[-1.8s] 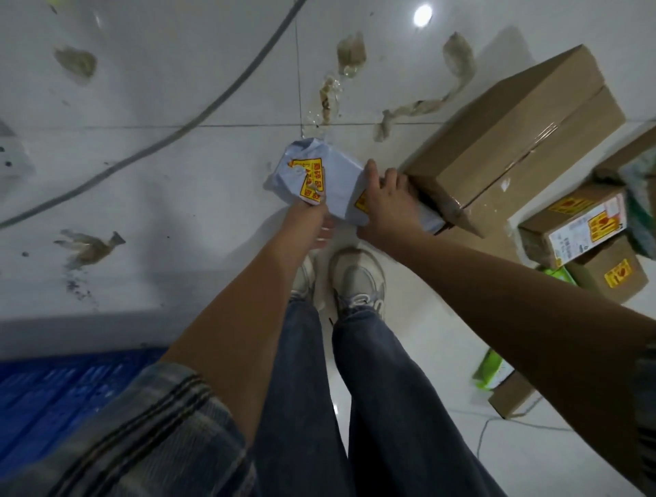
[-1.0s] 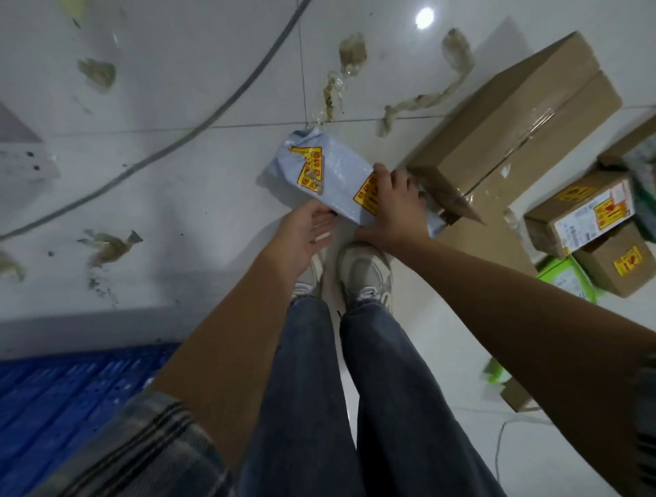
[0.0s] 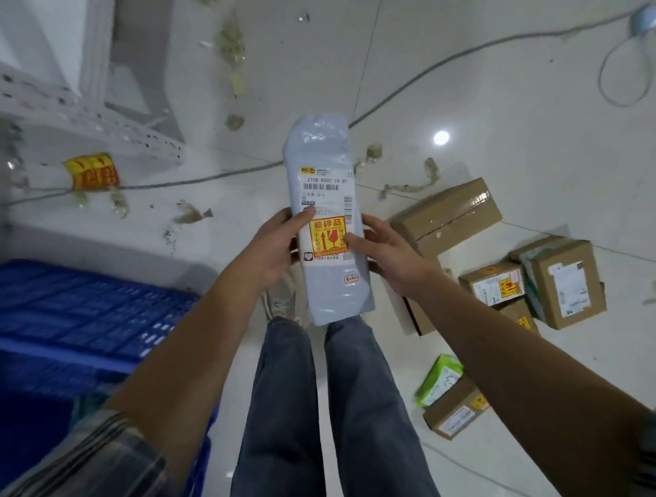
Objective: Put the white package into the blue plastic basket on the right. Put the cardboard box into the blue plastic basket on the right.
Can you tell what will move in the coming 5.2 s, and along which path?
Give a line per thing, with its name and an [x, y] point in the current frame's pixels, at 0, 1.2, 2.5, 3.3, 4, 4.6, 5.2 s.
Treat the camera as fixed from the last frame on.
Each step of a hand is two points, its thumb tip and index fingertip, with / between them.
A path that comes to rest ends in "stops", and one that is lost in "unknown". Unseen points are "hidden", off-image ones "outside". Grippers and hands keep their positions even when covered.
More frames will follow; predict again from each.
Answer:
white plastic mailer package: [328, 220] [46, 479] [100, 457] stops
left hand: [315, 211]/[317, 208] outside [115, 475]/[108, 466] [215, 362]/[219, 349] [334, 305]/[332, 304] [439, 226]/[424, 192] [453, 247]/[442, 186]
right hand: [345, 239]/[346, 220] [30, 493]/[39, 467] [125, 457]/[134, 463] [297, 363]/[293, 367] [410, 356]/[411, 362] [462, 250]/[451, 252] [458, 254]/[444, 248]

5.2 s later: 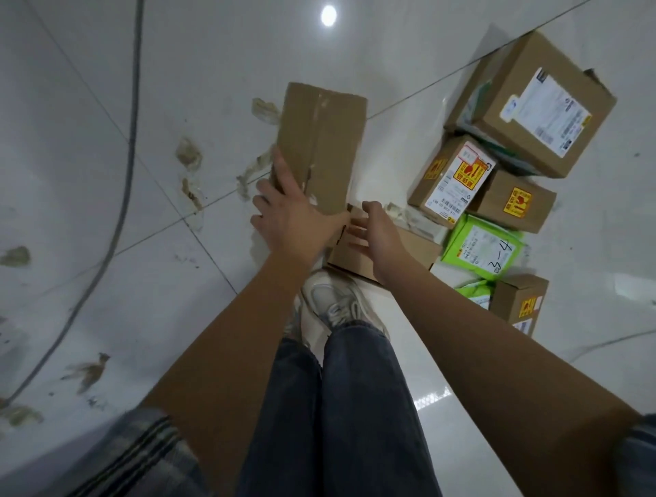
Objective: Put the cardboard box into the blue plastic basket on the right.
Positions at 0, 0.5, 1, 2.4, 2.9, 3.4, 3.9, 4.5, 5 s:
taped cardboard box with shipping label: [319, 152] [265, 210] [222, 285] outside outside outside outside stops
left hand: [349, 210]/[268, 148] [203, 281]/[222, 230] [134, 383]/[176, 314] outside outside outside outside outside outside
right hand: [366, 207]/[345, 212] [294, 247]/[290, 229] [237, 349]/[263, 284] outside outside outside outside outside [308, 492]/outside

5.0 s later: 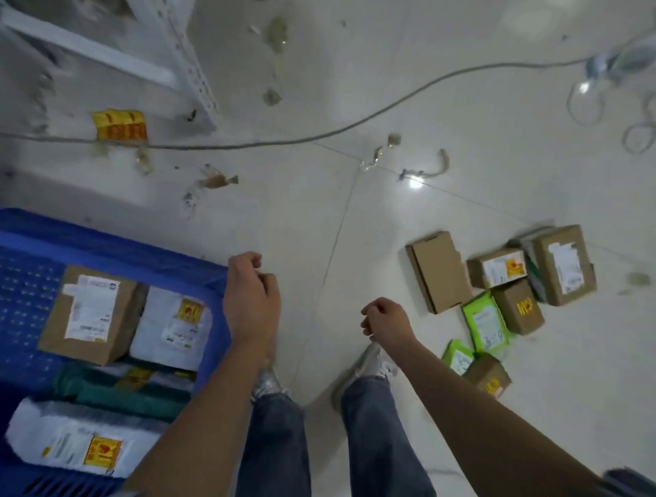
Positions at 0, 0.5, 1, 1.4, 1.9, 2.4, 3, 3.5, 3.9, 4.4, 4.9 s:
large cardboard box with green tape: [560, 264] [560, 264] [560, 264] [560, 264] [560, 264] [568, 264] [617, 291] [511, 264] [421, 230] [222, 225] [26, 326]
left hand: [261, 273]/[255, 260] [377, 290]/[366, 277] [496, 277]/[485, 264] [503, 269]/[489, 263] [548, 245]/[540, 228] [576, 253]/[567, 238] [647, 263]/[636, 253] [526, 259]/[497, 234] [415, 250]/[387, 222] [126, 315]/[98, 280] outside
right hand: [373, 311]/[363, 316] [473, 343]/[467, 346] [554, 365]/[552, 366] [561, 383]/[571, 383] [582, 302]/[575, 303] [582, 295]/[578, 298] outside/[647, 335] [568, 307]/[572, 292] [490, 270]/[492, 241] [272, 239]/[285, 213] [1, 333]/[10, 288]

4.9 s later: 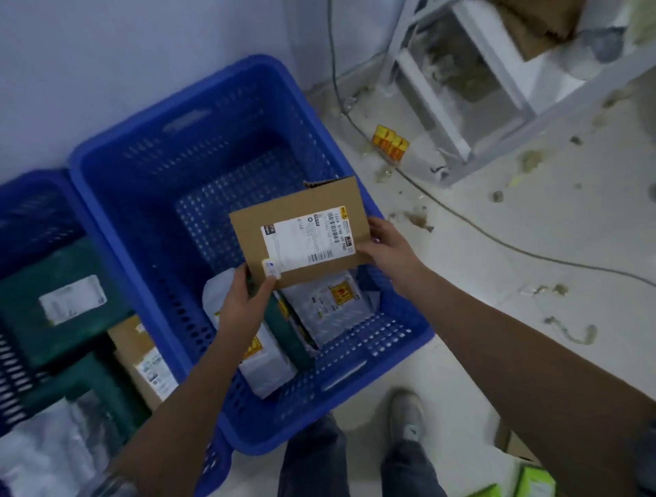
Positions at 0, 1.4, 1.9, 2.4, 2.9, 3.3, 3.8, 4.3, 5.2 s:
flat cardboard power adapter box: [518, 444] [518, 444] [518, 444] [518, 444] [518, 444] [518, 444] [542, 435] [578, 462] [518, 395]
left hand: [271, 273]/[257, 259] [264, 282]/[252, 272] [390, 299]/[391, 290] [514, 450]/[503, 439] [543, 427]/[532, 413] [535, 408]/[538, 399] [552, 425]/[548, 418] [581, 478]/[561, 430] [511, 401]/[524, 384]
right hand: [351, 245]/[360, 220] [354, 264]/[356, 252] [513, 417]/[508, 413] outside outside [528, 466]/[522, 465] [540, 464]/[532, 473] outside [558, 451]/[525, 432]

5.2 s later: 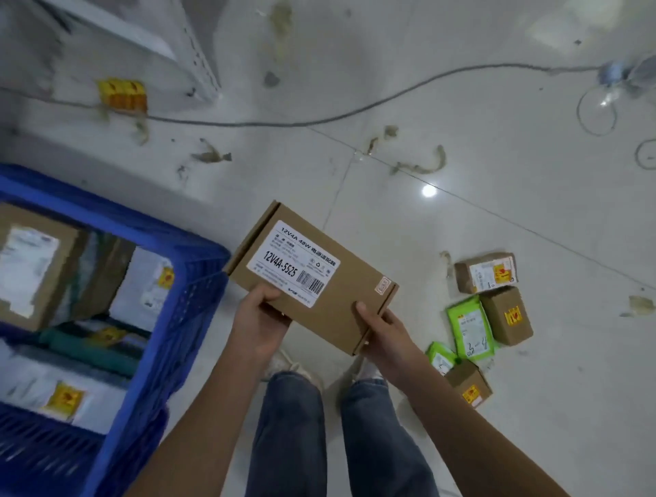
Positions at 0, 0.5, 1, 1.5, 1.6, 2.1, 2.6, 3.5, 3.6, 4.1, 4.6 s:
flat cardboard power adapter box: [312, 277] [118, 261] [50, 341] outside outside outside stops
flat cardboard box with yellow fragile sticker: [467, 387] [467, 387] [467, 387] [467, 387] [467, 387] [467, 387] [467, 387] [467, 387] [467, 387] [467, 387] [471, 413]
left hand: [283, 292]/[287, 267] [47, 313]/[37, 304] [26, 406]/[26, 400] outside outside outside [78, 311]/[79, 302] [478, 390]/[467, 373] [485, 400]/[473, 384] [478, 389]/[485, 366] [487, 391]/[482, 375]
right hand: [355, 308]/[353, 302] [98, 226]/[152, 209] [27, 288]/[54, 266] outside outside [43, 250]/[54, 235] [361, 294]/[348, 296] outside/[553, 494] outside [449, 449]/[440, 448] [464, 441]/[456, 446]

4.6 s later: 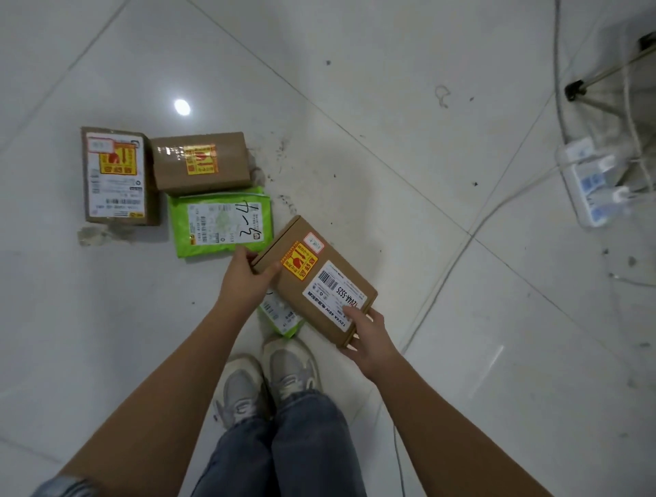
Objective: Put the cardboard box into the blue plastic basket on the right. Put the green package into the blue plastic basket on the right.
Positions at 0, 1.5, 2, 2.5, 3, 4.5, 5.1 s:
flat cardboard box with yellow fragile sticker: [316, 280] hidden outside outside outside hidden hidden
green package marked 3-3: [280, 313] [280, 313] [280, 313] [280, 313] [280, 313] [280, 313] [278, 293]

